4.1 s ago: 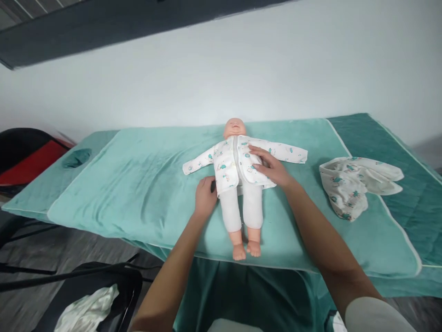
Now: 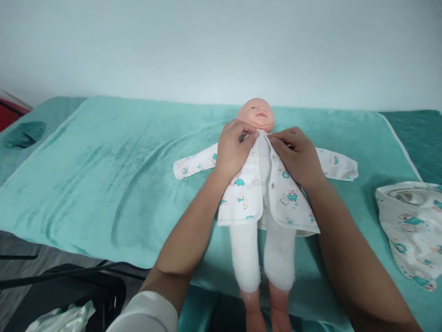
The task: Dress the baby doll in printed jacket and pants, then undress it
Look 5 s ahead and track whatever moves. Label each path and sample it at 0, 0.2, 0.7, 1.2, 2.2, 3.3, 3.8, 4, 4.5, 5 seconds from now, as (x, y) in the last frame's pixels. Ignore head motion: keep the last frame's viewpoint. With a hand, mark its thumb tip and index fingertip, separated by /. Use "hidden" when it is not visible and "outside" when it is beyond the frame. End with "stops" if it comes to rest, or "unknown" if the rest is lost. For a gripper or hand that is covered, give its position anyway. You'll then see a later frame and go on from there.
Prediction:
baby doll: (263, 200) (263, 200) (263, 200) (263, 200) (263, 200) (265, 191) (268, 187) (267, 192) stops
printed baby jacket: (264, 179) (265, 178) (264, 178) (263, 180) (273, 185) (266, 167) (268, 163) (265, 162) (267, 163) (270, 168)
left hand: (254, 134)/(255, 135) (255, 131)/(256, 136) (259, 127)/(260, 129) (231, 169)/(235, 166) (221, 226)/(218, 220) (237, 154)/(244, 156) (238, 149)/(245, 149) (221, 148)/(232, 150) (199, 164)/(186, 157) (222, 196)/(222, 183)
right hand: (272, 139)/(266, 143) (271, 137)/(265, 143) (265, 142)/(257, 140) (270, 171)/(275, 167) (304, 226)/(308, 226) (299, 171)/(305, 167) (303, 167)/(310, 158) (329, 158)/(324, 156) (372, 169)/(380, 163) (323, 237)/(336, 219)

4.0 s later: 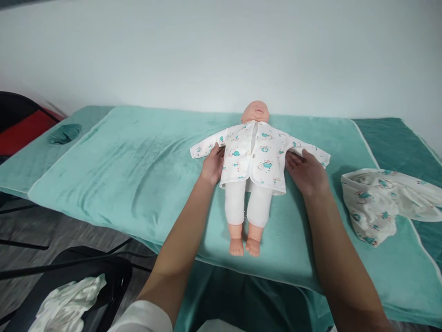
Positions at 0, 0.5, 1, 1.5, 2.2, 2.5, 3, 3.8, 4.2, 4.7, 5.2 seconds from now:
printed baby jacket: (253, 154) (254, 153) (255, 155) (255, 158) (253, 163) (252, 168) (250, 173) hidden hidden hidden hidden
printed baby pants: (382, 201) (382, 201) (382, 201) (382, 201) (382, 201) (382, 201) (382, 201) (389, 203) (310, 223) (214, 278) (193, 276)
left hand: (219, 142)/(228, 145) (202, 154)/(193, 149) (219, 178)/(219, 168) (214, 174)/(216, 174) (223, 171)/(223, 171) (213, 167)/(214, 176) (213, 171)/(211, 166) (214, 201)/(221, 194) (299, 303)/(305, 227) unknown
right hand: (301, 150)/(298, 149) (334, 159)/(341, 155) (293, 207)/(304, 194) (290, 185)/(285, 182) (294, 183)/(291, 180) (307, 182)/(300, 182) (294, 190)/(293, 178) (378, 232)/(381, 226) (359, 227)/(354, 212) unknown

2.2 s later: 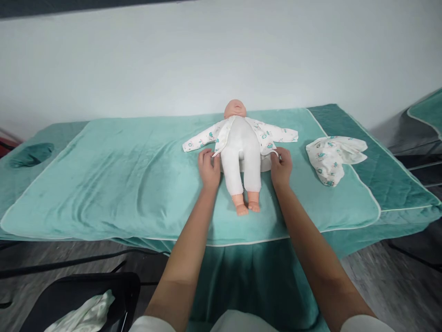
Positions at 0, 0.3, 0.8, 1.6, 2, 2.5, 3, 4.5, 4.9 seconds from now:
printed baby pants: (333, 157) (333, 157) (333, 157) (335, 155) (285, 163) (235, 192) (221, 197) (235, 200) (247, 205)
left hand: (218, 156)/(218, 156) (209, 154)/(211, 162) (209, 159)/(206, 155) (216, 179)/(221, 170) (281, 177)/(277, 143) (202, 142)/(199, 131) (196, 158)/(186, 135) (233, 164)/(239, 158) (262, 209)/(259, 186)
right hand: (273, 154)/(271, 153) (282, 151)/(278, 154) (275, 160)/(272, 151) (332, 174)/(332, 168) (300, 137)/(296, 130) (220, 193)/(220, 161) (232, 179)/(226, 179) (240, 202)/(243, 191) (246, 146)/(243, 157)

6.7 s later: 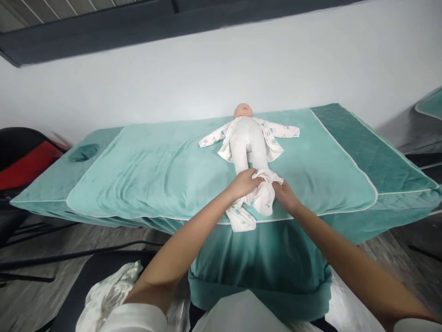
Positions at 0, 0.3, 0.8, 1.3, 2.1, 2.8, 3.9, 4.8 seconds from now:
printed baby pants: (254, 197) (257, 188) (254, 174) (251, 169) (244, 162) (244, 164) (244, 158) (242, 160)
left hand: (264, 178)/(260, 180) (268, 172)/(264, 169) (257, 153)/(257, 151) (251, 144)/(255, 141) (235, 148)/(235, 152) (235, 144)/(234, 148) (239, 151)/(238, 149) (235, 144)/(233, 146)
right hand: (266, 180)/(262, 177) (267, 167)/(266, 168) (266, 153)/(262, 157) (266, 146)/(262, 143) (237, 148)/(246, 147) (240, 152)/(243, 150) (240, 146)/(244, 146) (242, 156)/(236, 154)

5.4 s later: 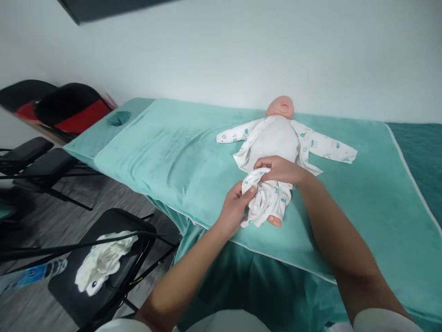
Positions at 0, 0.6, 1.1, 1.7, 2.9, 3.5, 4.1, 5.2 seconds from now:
printed baby pants: (264, 196) (272, 213) (267, 214) (264, 211) (262, 210) (264, 207) (264, 188) (263, 186)
left hand: (257, 185)/(257, 189) (261, 226)/(260, 226) (254, 216)/(252, 208) (248, 196)/(246, 198) (245, 206)/(244, 204) (250, 192)/(248, 191) (248, 162)/(247, 165) (246, 157)/(247, 160)
right hand: (259, 181)/(255, 175) (266, 195)/(263, 192) (262, 196)/(266, 194) (262, 198)/(267, 191) (263, 198)/(261, 189) (265, 194)/(264, 188) (269, 167)/(277, 169) (270, 165)/(275, 167)

